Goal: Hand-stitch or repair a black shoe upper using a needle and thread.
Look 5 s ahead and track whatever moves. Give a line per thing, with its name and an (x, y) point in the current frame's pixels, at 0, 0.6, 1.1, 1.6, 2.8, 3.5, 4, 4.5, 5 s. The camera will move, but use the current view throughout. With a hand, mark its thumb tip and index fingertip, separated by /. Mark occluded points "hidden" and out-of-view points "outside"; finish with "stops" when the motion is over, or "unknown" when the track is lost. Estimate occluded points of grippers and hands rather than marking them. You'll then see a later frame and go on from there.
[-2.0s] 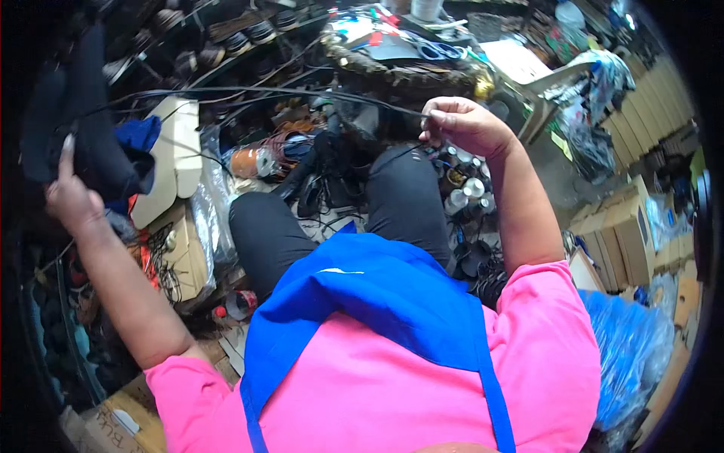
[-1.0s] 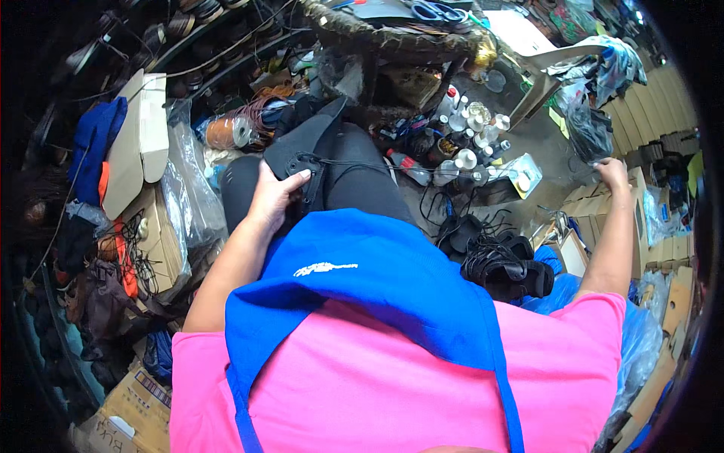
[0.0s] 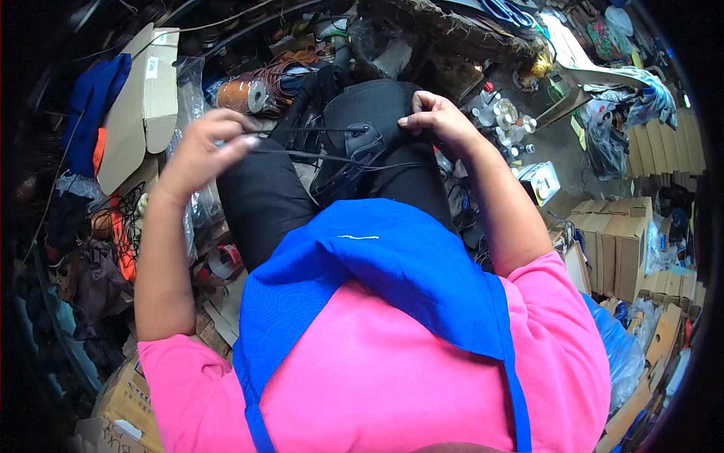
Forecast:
long black thread: (311, 155) (391, 177) (391, 177) hidden (393, 168) (242, 203) (425, 204) (339, 237) (327, 258)
left hand: (249, 145)/(239, 149) (362, 179)/(356, 128) (373, 187)/(370, 131) (378, 192)/(364, 138) (370, 167)/(361, 158) unknown
right hand: (401, 124)/(422, 117) (398, 180)/(408, 124) (513, 150)/(518, 145) (383, 126)/(397, 113) (411, 216)/(425, 207) (657, 127)/(642, 85) (624, 144)/(616, 123) (669, 153)/(660, 142) (654, 139)/(618, 69)

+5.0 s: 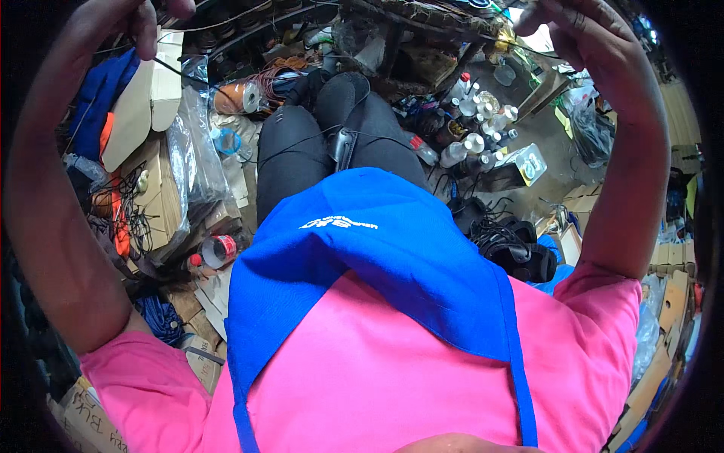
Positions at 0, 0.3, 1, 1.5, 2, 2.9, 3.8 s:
black shoe upper: (343, 116) (343, 116) (343, 116) (343, 116) (343, 116) (348, 130) (349, 123)
long black thread: (296, 143) (304, 132) (369, 135) (390, 154) (302, 143) (328, 133) (331, 133)
metal needle: hidden hidden hidden (339, 147) (339, 149) (358, 129) (357, 126)
left hand: outside (179, 124)/(186, 121) (310, 164)/(308, 157) (287, 166)/(287, 159) (286, 110)/(291, 107) (341, 119)/(356, 111) (342, 117)/(359, 112)
right hand: (561, 13)/outside (478, 128)/(458, 126) (452, 38)/(405, 23) (466, 175)/(456, 172) (364, 162)/(361, 147) (379, 133)/(371, 127) (382, 131)/(369, 123)

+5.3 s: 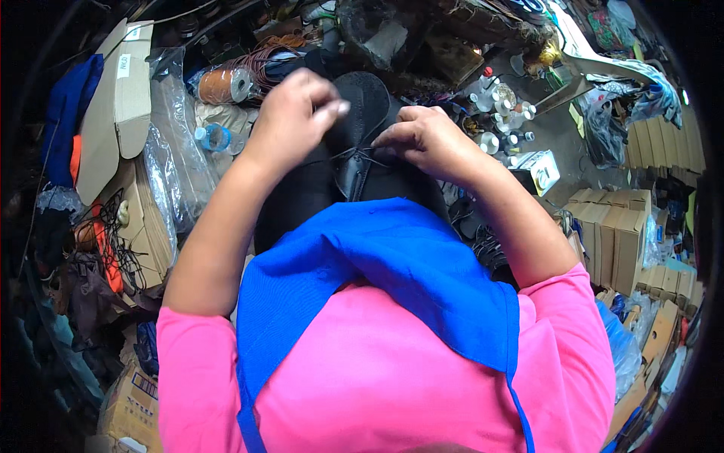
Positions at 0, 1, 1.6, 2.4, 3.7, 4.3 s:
long black thread: (334, 156) (272, 150) (267, 152) (300, 165) (369, 163) (367, 162)
left hand: (342, 110)/(337, 100) (336, 175)/(341, 163) (337, 172)/(340, 163) (266, 148)/(263, 139) (318, 153)/(336, 144) (315, 164)/(330, 150)
right hand: (397, 149)/(379, 140) (395, 152)/(377, 145) (391, 156)/(374, 147) (391, 169)/(374, 155) (386, 161)/(367, 153) (380, 166)/(369, 151)

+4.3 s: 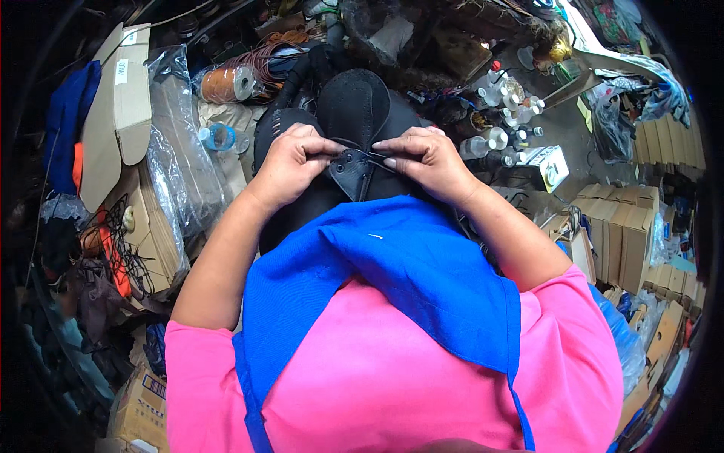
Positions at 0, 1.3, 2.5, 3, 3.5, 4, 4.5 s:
long black thread: (376, 162) (373, 162) (365, 157) (374, 165) (398, 128) (355, 134) (302, 145)
metal needle: (369, 153) (367, 151) (368, 148) (379, 147) (392, 139) hidden hidden
left hand: (322, 164)/(338, 150) (321, 154)/(334, 148) (332, 152)/(339, 140) (329, 155)/(326, 149) (326, 146)/(335, 144) (323, 147)/(335, 140) (151, 162)/(156, 160)
right hand: (389, 166)/(377, 151) (389, 163)/(376, 154) (377, 162)/(373, 148) (393, 156)/(399, 150) (433, 121)/(436, 113) (389, 149)/(381, 145) (484, 120)/(483, 121)

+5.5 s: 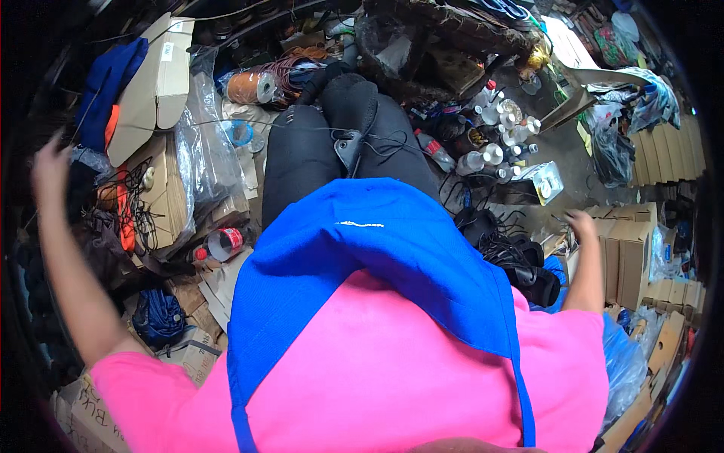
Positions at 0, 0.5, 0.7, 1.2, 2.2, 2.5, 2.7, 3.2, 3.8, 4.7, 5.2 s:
black shoe upper: (350, 120) (350, 120) (350, 120) (355, 129) (357, 127) (353, 125) (352, 124) (345, 122) (341, 135) (326, 138) (326, 138)
long black thread: (305, 127) (358, 139) (330, 134) (406, 150) (385, 143) hidden hidden hidden hidden (303, 151) (277, 160)
left hand: (72, 146)/(69, 123) (268, 133)/(258, 140) (187, 130)/(182, 142) (353, 139)/(371, 116) (355, 139)/(358, 133) (358, 138)/(360, 133) (356, 137)/(363, 133) (349, 140)/(369, 136) (354, 118)/(355, 117) (292, 180)/(294, 164) (233, 172)/(221, 179)
right hand: (562, 213)/(565, 207) (425, 151)/(431, 153) (489, 152)/(492, 156) (482, 151)/(479, 145) (392, 137)/(385, 131) (383, 145)/(381, 138) (378, 150)/(377, 142) (388, 155)/(373, 143) (383, 134)/(379, 133) (400, 146)/(409, 142) (421, 95)/(405, 98)

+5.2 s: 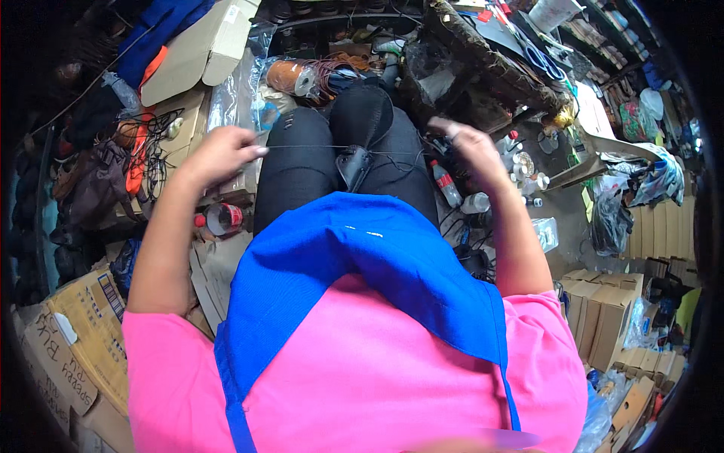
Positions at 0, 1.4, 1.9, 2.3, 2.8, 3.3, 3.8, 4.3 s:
black shoe upper: (361, 134) (362, 117) (369, 144) (369, 133) (376, 145) (373, 139) stops
long black thread: (311, 146) (280, 147) (280, 147) (280, 147) (299, 121) (385, 149) stops
left hand: (264, 147)/(251, 151) (373, 186)/(365, 145) (368, 188)/(374, 157) (378, 144)/(382, 129) (392, 150)/(397, 137) (377, 143)/(391, 136) (370, 147)/(391, 136) (369, 149)/(393, 136)
right hand: (452, 125)/(437, 125) (381, 139)/(396, 102) (383, 143)/(395, 145) (388, 138)/(405, 133) (401, 175)/(414, 176) (412, 168)/(405, 156) (408, 164)/(400, 152) (404, 164)/(394, 153)

